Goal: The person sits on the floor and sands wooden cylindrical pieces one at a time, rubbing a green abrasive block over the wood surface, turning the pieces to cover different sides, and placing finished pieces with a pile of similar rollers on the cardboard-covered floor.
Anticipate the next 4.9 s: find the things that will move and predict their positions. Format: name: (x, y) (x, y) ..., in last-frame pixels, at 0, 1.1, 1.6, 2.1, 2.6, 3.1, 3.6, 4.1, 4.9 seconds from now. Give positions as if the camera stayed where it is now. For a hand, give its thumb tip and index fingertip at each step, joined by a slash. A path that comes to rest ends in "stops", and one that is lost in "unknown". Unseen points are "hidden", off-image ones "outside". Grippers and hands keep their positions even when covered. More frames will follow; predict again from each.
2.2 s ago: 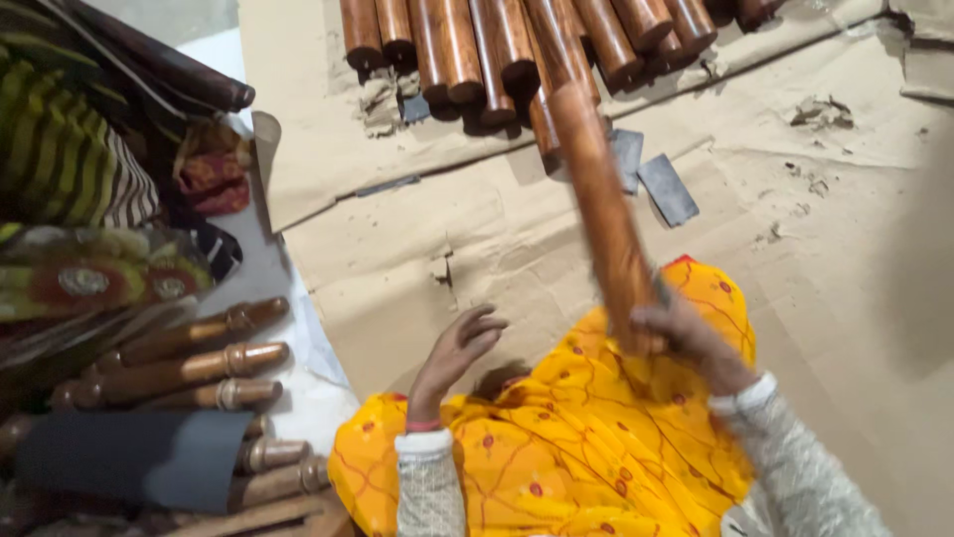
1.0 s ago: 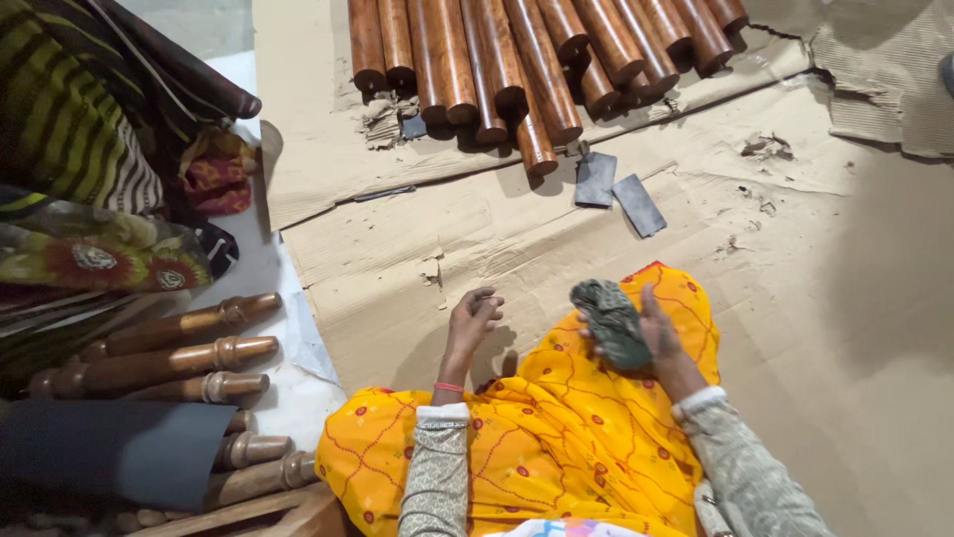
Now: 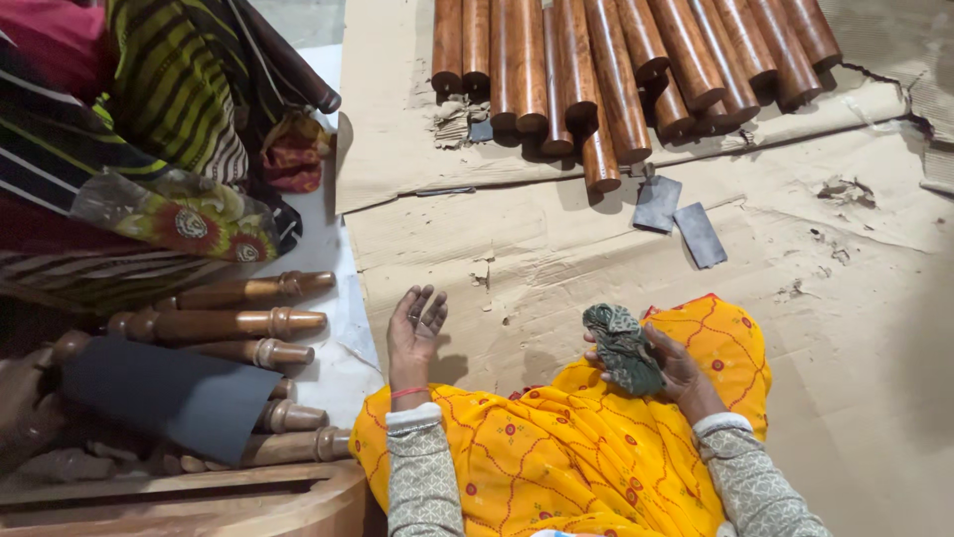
green abrasive cloth pad: (622, 348) (614, 348) (612, 348) (611, 347) (618, 342) (469, 189) (523, 262) (627, 390) hidden
polished wooden cylinder: hidden hidden hidden hidden (440, 209) (431, 223) (503, 265) (612, 344) (578, 297)
left hand: (409, 282)/(415, 278) (407, 289)/(410, 281) (408, 286)/(413, 279) (412, 286)/(415, 278) (407, 293)/(408, 284) (403, 287)/(404, 276) (400, 278)/(402, 271) (611, 388)/(597, 367) (562, 266)/(532, 207)
right hand: (648, 317)/(594, 319) (636, 322)/(586, 317) (632, 318)/(585, 314) (631, 318)/(584, 313) (637, 308)/(588, 305) (458, 204)/(459, 183) (499, 291)/(503, 267) (617, 342)/(593, 345) (602, 270)/(591, 275)

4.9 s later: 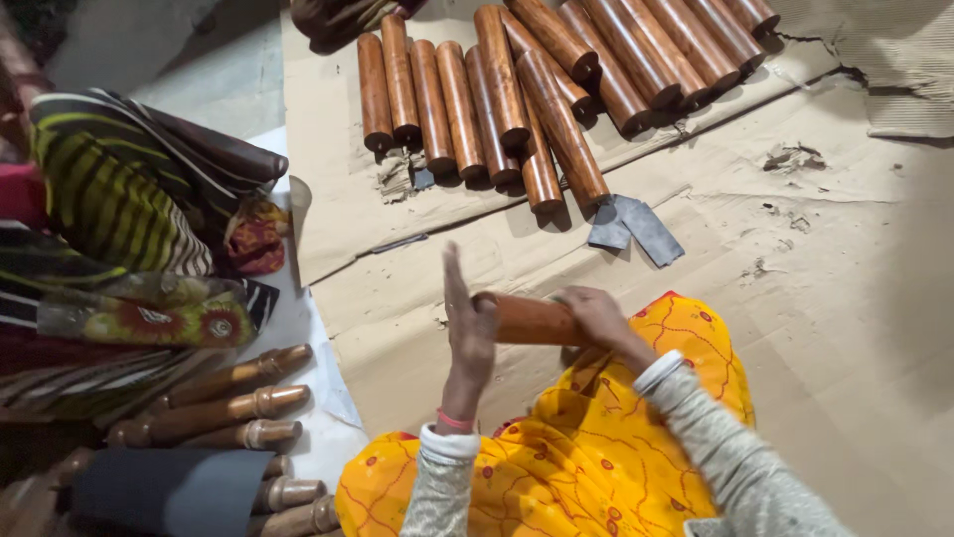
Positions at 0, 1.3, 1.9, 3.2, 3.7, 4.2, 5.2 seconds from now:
green abrasive cloth pad: hidden (505, 356) hidden (568, 328) (523, 381) (565, 262) (548, 375)
polished wooden cylinder: (537, 321) (555, 368) (543, 373) (531, 421) (541, 411) (574, 393) (515, 304)
left hand: (485, 307)/(454, 252) (502, 366)/(463, 332) (496, 361)/(461, 305) (444, 460)/(460, 450) (463, 487)/(488, 463) (582, 466)/(556, 397) (545, 315)/(486, 279)
right hand: (559, 288)/(553, 294) (527, 348)/(523, 346) (535, 347)/(524, 340) (575, 311)/(578, 307) (523, 400)/(512, 378) (562, 253)/(567, 243) (581, 394)/(552, 353)

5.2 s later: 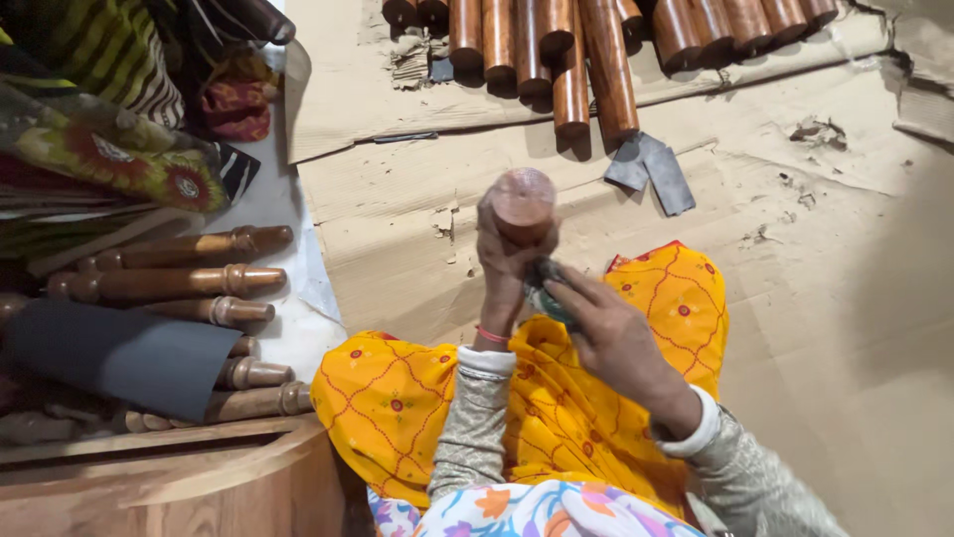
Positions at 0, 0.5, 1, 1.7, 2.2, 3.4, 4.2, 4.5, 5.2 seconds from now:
green abrasive cloth pad: (549, 292) (610, 234) (611, 268) (631, 258) (610, 421) (575, 344) (544, 223) (669, 284) (623, 292)
polished wooden cylinder: (523, 221) (501, 251) (481, 277) (500, 335) (500, 451) (478, 211) outside stops
left hand: (557, 234)/(504, 186) (581, 255)/(530, 215) (497, 239)/(450, 222) (411, 326)/(406, 290) (414, 471)/(460, 402) (431, 240)/(444, 230) (473, 244)/(463, 224) (479, 238)/(471, 220) (412, 226)/(417, 218)
right hand: (577, 316)/(559, 272) (500, 221)/(520, 222) (610, 226)/(586, 246) (643, 271)/(620, 258) (563, 361)/(579, 422) (547, 312)/(519, 304) (531, 205)/(526, 206) (686, 256)/(657, 256) (644, 265)/(594, 271)

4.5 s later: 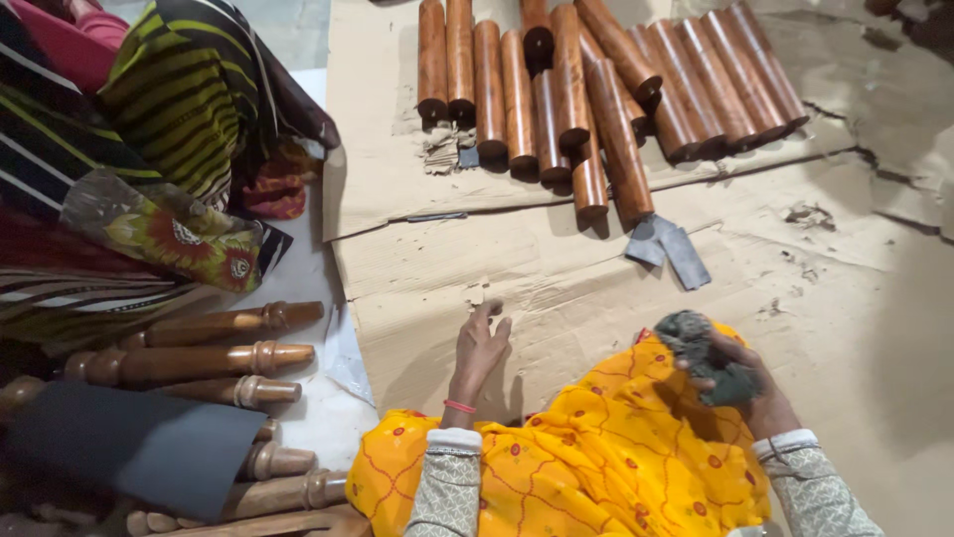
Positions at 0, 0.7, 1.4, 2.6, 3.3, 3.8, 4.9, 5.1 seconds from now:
green abrasive cloth pad: (704, 358) (660, 367) (648, 353) (646, 353) stops
left hand: (510, 314)/(501, 296) (445, 303)/(450, 295) (486, 281)/(489, 274) (485, 296)/(475, 288) (474, 321)/(445, 300) (469, 330)/(445, 300) (471, 327)/(453, 299) (478, 335)/(466, 304)
right hand: (719, 331)/(688, 331) (677, 340)/(629, 346) (647, 338)/(615, 327) (644, 340)/(613, 316) (643, 353)/(613, 329) stops

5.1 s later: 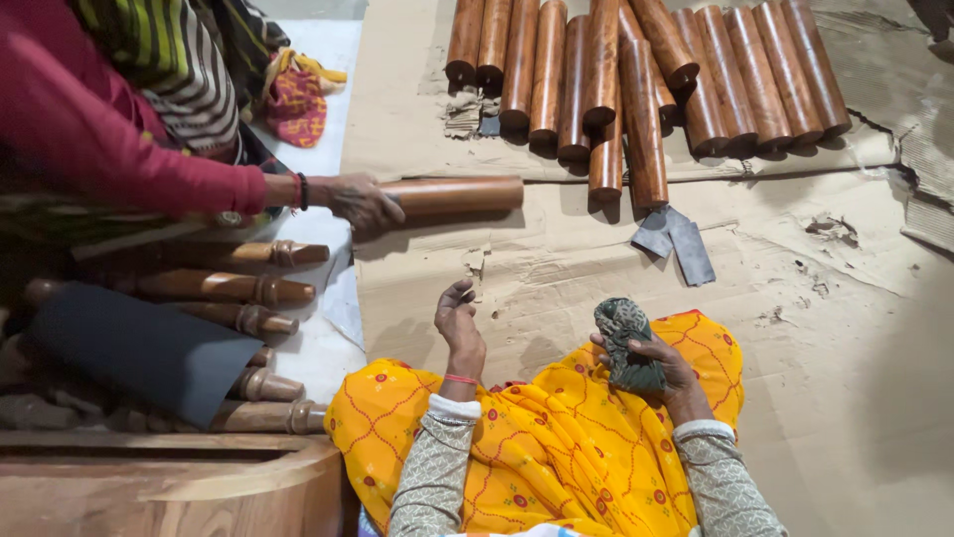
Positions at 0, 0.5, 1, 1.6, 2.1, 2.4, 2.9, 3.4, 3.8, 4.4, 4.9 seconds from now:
green abrasive cloth pad: (628, 345) (627, 346) (627, 344) (442, 212) (465, 246) (457, 248) (482, 262) (508, 294) (531, 322) (496, 355) (495, 377)
polished wooden cylinder: (440, 197) (440, 197) (440, 197) (399, 197) (410, 234) (420, 245) (417, 254) (381, 322) (521, 366) (505, 392) (526, 406)
left hand: (473, 301)/(465, 270) (435, 260)/(444, 257) (425, 256)/(408, 221) (414, 251)/(390, 229) (409, 252)/(385, 229) (409, 252)/(391, 226) (411, 252)/(409, 219) (533, 283)/(518, 249) (510, 352)/(494, 312) (447, 447)/(423, 381) (488, 437)/(419, 376)
right hand: (630, 343)/(607, 314) (630, 345)/(606, 318) (628, 344)/(605, 316) (441, 220)/(436, 198) (485, 269)/(464, 238) (462, 271)/(453, 241) (431, 303)/(421, 269) (541, 300)/(553, 241) (529, 310)/(520, 305) (497, 338)/(492, 349) (507, 363)/(499, 366)

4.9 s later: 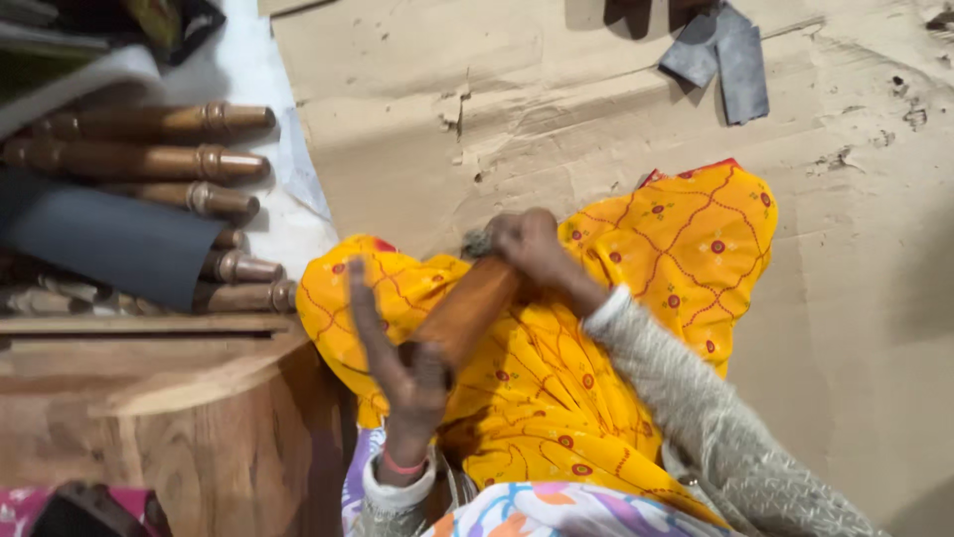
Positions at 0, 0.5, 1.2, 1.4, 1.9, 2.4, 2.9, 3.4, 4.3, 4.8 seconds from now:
green abrasive cloth pad: (479, 242) (532, 167) (611, 157) (588, 213) (676, 135) (660, 166) (649, 187) (617, 189) (581, 187) (563, 187)
polished wooden cylinder: (467, 309) (574, 220) (597, 207) (598, 220) (617, 163) (573, 139) (509, 178) (561, 213) (532, 223) (528, 220)
left hand: (432, 337)/(357, 266) (578, 210)/(489, 107) (636, 205)/(544, 121) (623, 242)/(562, 122) (651, 145)/(577, 100) (602, 179)/(514, 108) (438, 143)/(466, 128) (569, 235)/(528, 199) (595, 229)/(548, 174) (613, 219)/(590, 174)
right hand: (491, 227)/(483, 229) (577, 179)/(551, 157) (596, 182)/(595, 161) (624, 220)/(621, 211) (630, 169)/(646, 134) (622, 135)/(595, 110) (646, 166)/(634, 158) (595, 181)/(607, 174) (481, 149)/(536, 172) (550, 224)/(568, 199)

